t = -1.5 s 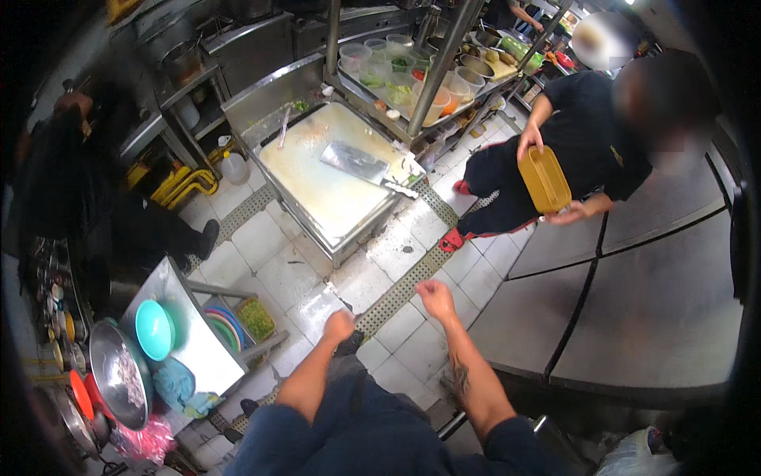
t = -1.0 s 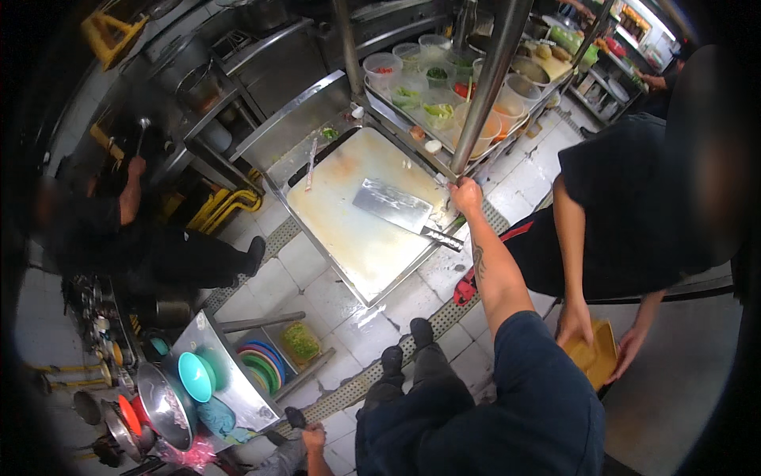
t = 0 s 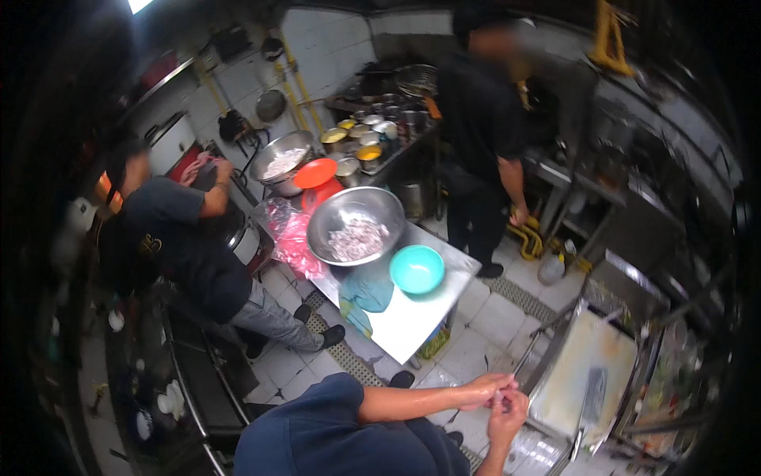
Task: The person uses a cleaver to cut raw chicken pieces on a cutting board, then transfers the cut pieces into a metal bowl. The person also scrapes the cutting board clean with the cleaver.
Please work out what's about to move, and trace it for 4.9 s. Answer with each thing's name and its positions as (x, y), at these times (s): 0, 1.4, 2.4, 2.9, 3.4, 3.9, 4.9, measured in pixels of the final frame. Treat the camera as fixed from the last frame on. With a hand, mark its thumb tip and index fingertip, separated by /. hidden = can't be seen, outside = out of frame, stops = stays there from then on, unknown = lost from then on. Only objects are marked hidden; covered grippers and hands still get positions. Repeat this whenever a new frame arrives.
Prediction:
steel cleaver with black handle: (592, 402) (593, 398) (595, 467) (596, 465) (610, 437) (601, 461) (641, 347)
left hand: (509, 374)/(513, 385) (568, 255)/(566, 250) (540, 399)/(524, 366) (541, 400)/(526, 367) stops
right hand: (496, 397)/(505, 392) (571, 435)/(580, 432) outside outside outside/(590, 459) outside (635, 378)/(637, 364)

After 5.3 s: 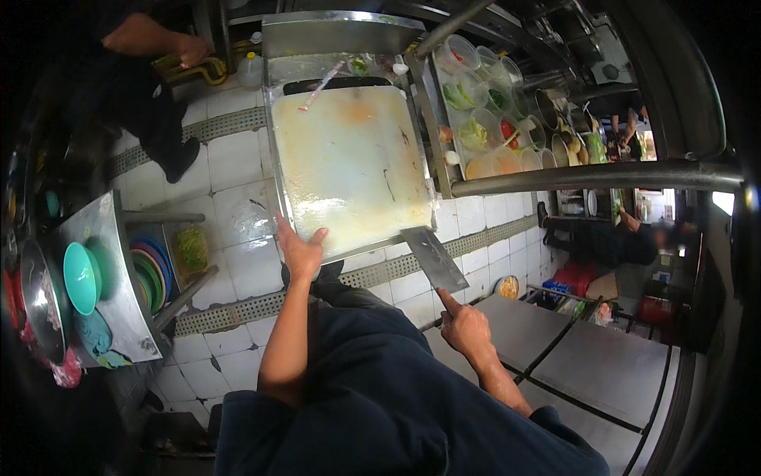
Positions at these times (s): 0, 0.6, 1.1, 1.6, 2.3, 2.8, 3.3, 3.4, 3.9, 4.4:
steel cleaver with black handle: (436, 263) (409, 112) (440, 264) (432, 259) (410, 106) (430, 216) (403, 118) (415, 166) (409, 133) (416, 198)
small white onion piece: (452, 157) (452, 157) (452, 157) (406, 173) (324, 206) (293, 231) (280, 241) (272, 242) (259, 240) (265, 233)
right hand: (447, 315)/(445, 288) (436, 151)/(424, 135) (456, 320)/(450, 288) (444, 319)/(439, 288) (444, 142)/(422, 131) (446, 259)/(440, 230) (434, 162)/(422, 134) (437, 201)/(426, 171) (433, 160)/(422, 136) (436, 260)/(430, 224)

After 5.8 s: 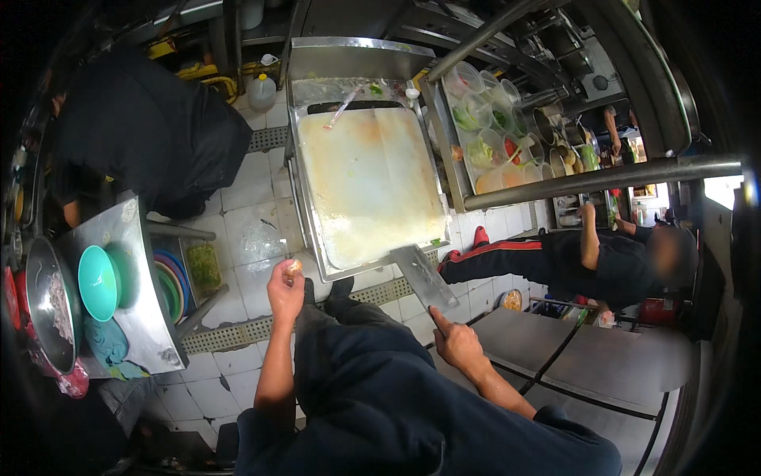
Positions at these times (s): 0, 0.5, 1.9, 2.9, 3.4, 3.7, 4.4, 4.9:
steel cleaver with black handle: (424, 280) (400, 136) (424, 213) (378, 111) (403, 276) (385, 188) (407, 272) (385, 256)
small white onion piece: (294, 267) (282, 278) (281, 288) (259, 300) (271, 273) (266, 288) (269, 314) (275, 306)
left hand: (297, 272)/(291, 262) (287, 281)/(280, 272) (285, 291)/(278, 281) (262, 304)/(253, 295) (276, 279)/(268, 268) (271, 292)/(263, 283) (274, 318)/(266, 311) (278, 310)/(271, 301)
right hand: (437, 335)/(435, 308) (431, 163)/(412, 150) (442, 267)/(434, 235) (395, 138)/(393, 134) (428, 323)/(415, 289) (403, 231)/(396, 201) (431, 322)/(419, 290) (398, 311)/(390, 274)

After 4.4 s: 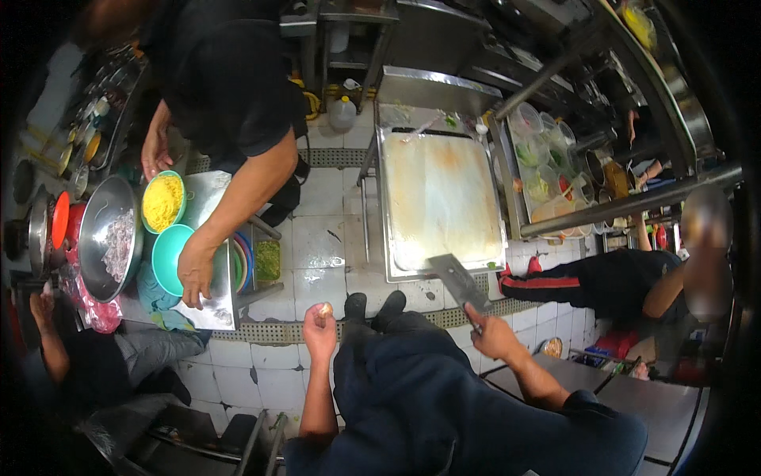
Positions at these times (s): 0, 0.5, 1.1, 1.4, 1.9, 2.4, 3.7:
steel cleaver with black handle: (460, 287) (443, 268) (435, 148) (444, 289) (427, 163) (442, 265) (413, 176)
small white onion piece: (325, 309) (332, 304) (316, 309) (321, 310) (326, 307) (310, 317) (316, 311)
left hand: (328, 314)/(322, 306) (334, 308)/(329, 298) (321, 313)/(314, 304) (326, 315)/(319, 305) (329, 311)/(324, 301) (314, 321)/(309, 313) (318, 316)/(312, 308)
right hand: (476, 335)/(470, 305) (448, 320)/(446, 286) (446, 182)/(438, 172) (454, 339)/(448, 304) (427, 194)/(424, 191) (453, 320)/(447, 282) (418, 213)/(410, 184)

